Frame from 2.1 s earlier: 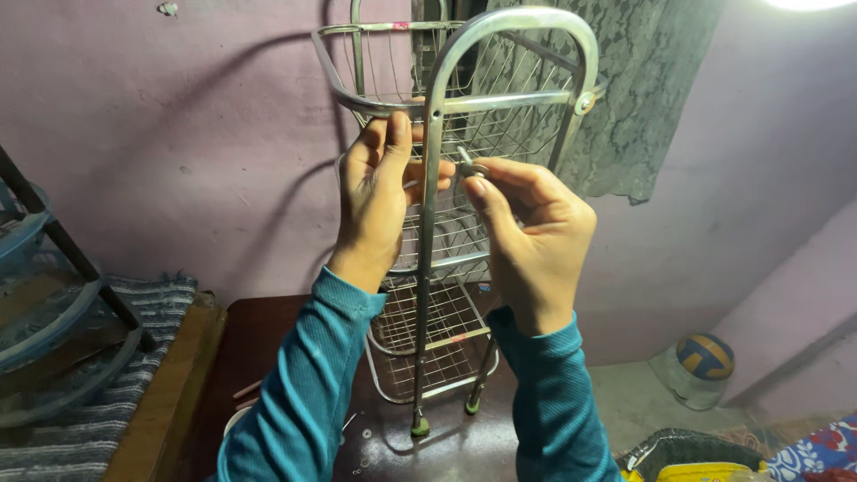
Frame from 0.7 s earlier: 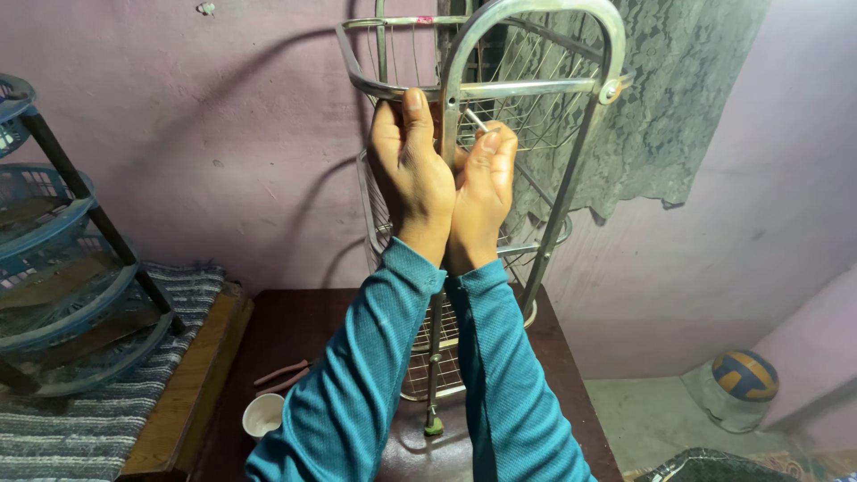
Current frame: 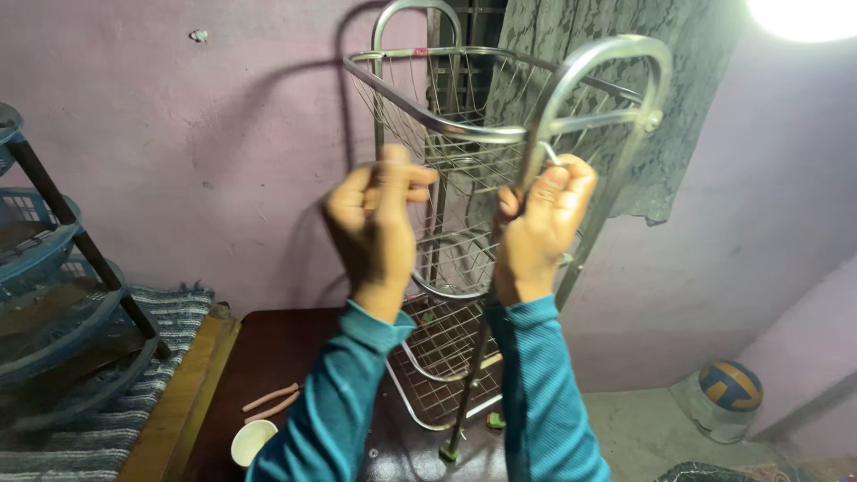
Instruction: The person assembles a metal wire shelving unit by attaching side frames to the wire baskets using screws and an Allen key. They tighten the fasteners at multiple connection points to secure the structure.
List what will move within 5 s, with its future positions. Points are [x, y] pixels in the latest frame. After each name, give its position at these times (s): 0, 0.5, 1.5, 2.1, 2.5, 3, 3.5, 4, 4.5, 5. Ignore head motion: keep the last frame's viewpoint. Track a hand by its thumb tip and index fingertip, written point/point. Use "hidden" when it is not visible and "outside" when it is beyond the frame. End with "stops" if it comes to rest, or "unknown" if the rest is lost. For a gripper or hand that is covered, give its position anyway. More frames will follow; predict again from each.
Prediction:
tiered metal wire basket rack: [475, 228] [437, 243] [453, 240] [440, 228] [431, 220] [437, 225] [430, 221] [439, 234] stops
screw with washer: [552, 155] [613, 201] hidden [585, 179] [597, 200] [578, 165] [556, 191] [544, 179] [543, 183] [562, 195]
left hand: [396, 158]/[420, 179] [286, 81]/[302, 83] [371, 163]/[374, 126] [505, 191]/[461, 172] [522, 187]/[525, 160] [537, 186]/[544, 143] [505, 178]/[501, 174] [493, 143]/[484, 133] stops
right hand: [558, 170]/[547, 168] [621, 206]/[595, 202] [674, 178]/[665, 183] [588, 177]/[582, 182] [599, 211]/[589, 210] [571, 180]/[565, 175] [549, 199]/[544, 197] [545, 187]/[531, 187] [548, 184]/[535, 186] [563, 208]/[550, 203]

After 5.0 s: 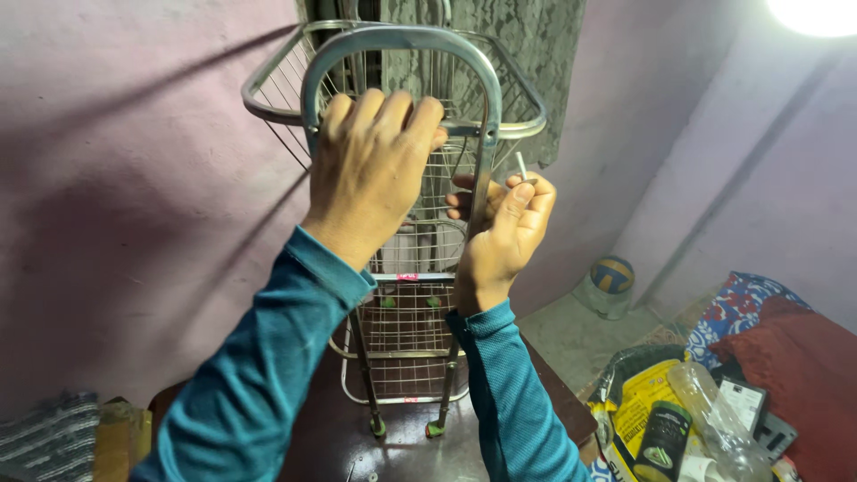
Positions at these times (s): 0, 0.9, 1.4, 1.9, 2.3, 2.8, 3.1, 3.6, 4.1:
tiered metal wire basket rack: [404, 244] [402, 238] [400, 239] [403, 238] [406, 238] [420, 234] [413, 238] [387, 222] [387, 222]
screw with washer: [522, 169] [499, 154] [497, 150] [479, 162] [499, 157] [548, 135] [550, 125] [367, 222] hidden
left hand: [445, 130]/[425, 125] [327, 144]/[350, 154] [317, 151]/[287, 130] [323, 145]/[319, 136] [298, 139]/[275, 101] [372, 137]/[349, 142] [400, 149]/[381, 139] [358, 221]/[407, 202] [306, 183]/[358, 202]
right hand: [530, 182]/[509, 179] [493, 174]/[493, 161] [496, 170]/[495, 158] [480, 179]/[473, 170] [503, 177]/[494, 167] [570, 143]/[545, 152] [571, 126]/[549, 140] [388, 235]/[383, 227] [419, 181]/[427, 176]

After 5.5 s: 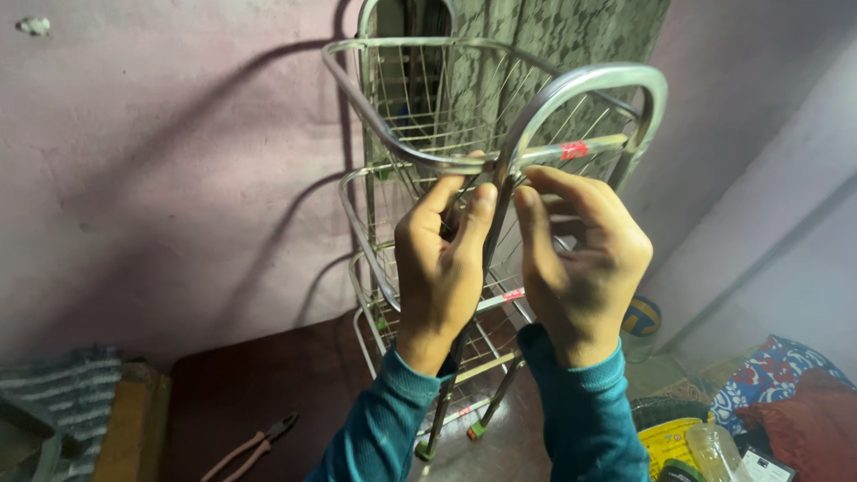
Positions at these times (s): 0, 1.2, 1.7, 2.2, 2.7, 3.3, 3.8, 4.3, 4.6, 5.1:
tiered metal wire basket rack: [462, 254] [448, 273] [448, 273] [448, 273] [448, 273] [458, 244] stops
screw with washer: [520, 178] hidden hidden hidden [473, 182] [473, 182] [470, 181] [487, 183] stops
purple-handled screwdriver with yellow band: hidden outside outside [390, 422] [569, 324] [672, 315] [671, 322] [697, 330] [706, 330] [709, 332]
left hand: [484, 194]/[482, 166] [316, 468]/[314, 461] outside/[318, 480] [396, 380]/[400, 381] [482, 260]/[485, 255] [503, 210]/[476, 167] [491, 208]/[487, 188] [496, 212]/[486, 185] [495, 210]/[484, 171] [498, 216]/[486, 174]
right hand: [527, 188]/[536, 178] [344, 472]/[341, 464] outside [398, 435]/[399, 421] [607, 363]/[576, 336] [701, 381]/[702, 332] [692, 388]/[697, 339] [720, 400]/[723, 355] [728, 400]/[731, 353] [725, 392]/[723, 347]

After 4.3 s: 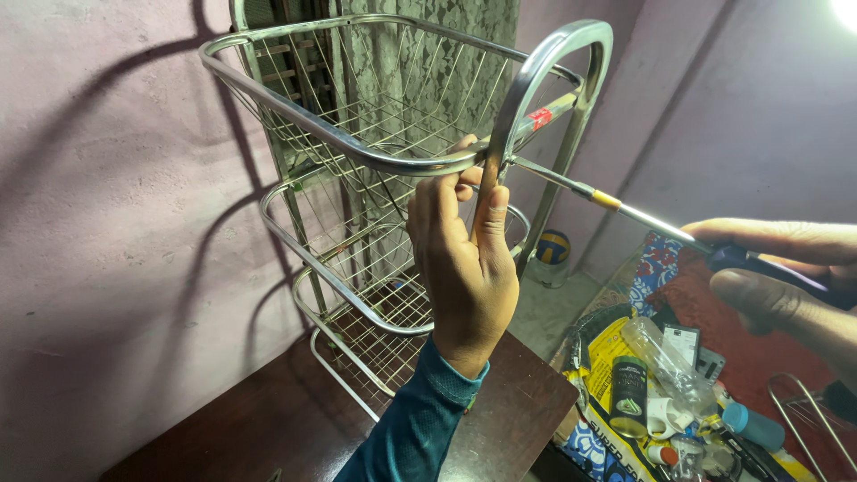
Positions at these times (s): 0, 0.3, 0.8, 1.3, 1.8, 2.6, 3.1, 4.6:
screw with washer: [508, 159] [512, 158] [514, 164] [517, 161] [524, 162] [527, 163] [535, 165] [527, 160]
purple-handled screwdriver with yellow band: [690, 241] [696, 239] [702, 240] [702, 239] [699, 236] [698, 238] [705, 242] [705, 223]
left hand: [505, 188]/[482, 162] [506, 186]/[476, 148] [508, 191]/[479, 151] [515, 192]/[479, 139] [515, 187]/[480, 132] [519, 192]/[483, 136] [522, 193]/[492, 138] [522, 190]/[486, 133]
right hand: [721, 294]/[704, 255] [726, 291]/[708, 251] [723, 286]/[703, 248] [724, 281]/[705, 248] [710, 273]/[694, 231] [724, 253]/[692, 235] [723, 275]/[697, 239] [733, 254]/[702, 219]

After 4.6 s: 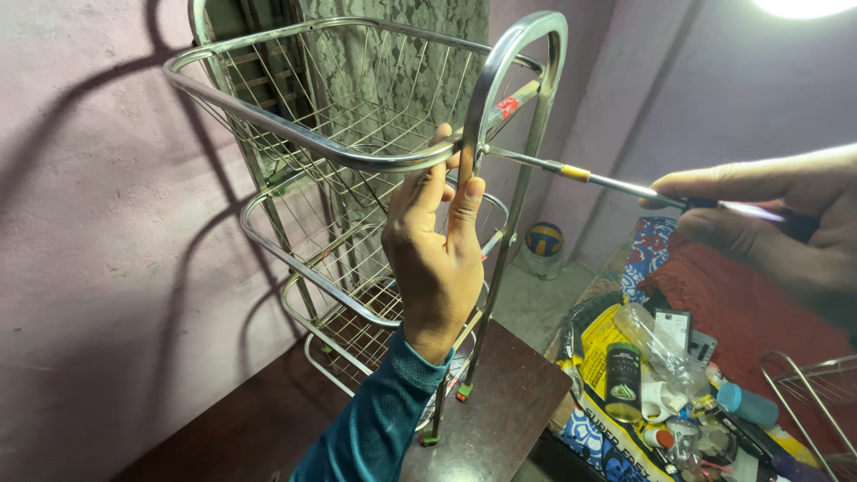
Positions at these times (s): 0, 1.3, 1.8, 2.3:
tiered metal wire basket rack: [379, 228] [399, 223] [417, 244] [443, 316]
screw with washer: [483, 149] [475, 127] hidden hidden
purple-handled screwdriver with yellow band: [656, 195] [480, 323] [523, 257] [504, 251]
left hand: [483, 178]/[445, 126] [486, 167]/[433, 109] [340, 118]/[340, 149] [262, 322]/[245, 319]
right hand: [689, 224]/[659, 193] [461, 327]/[463, 322] [494, 283]/[511, 280] [504, 285]/[514, 278]

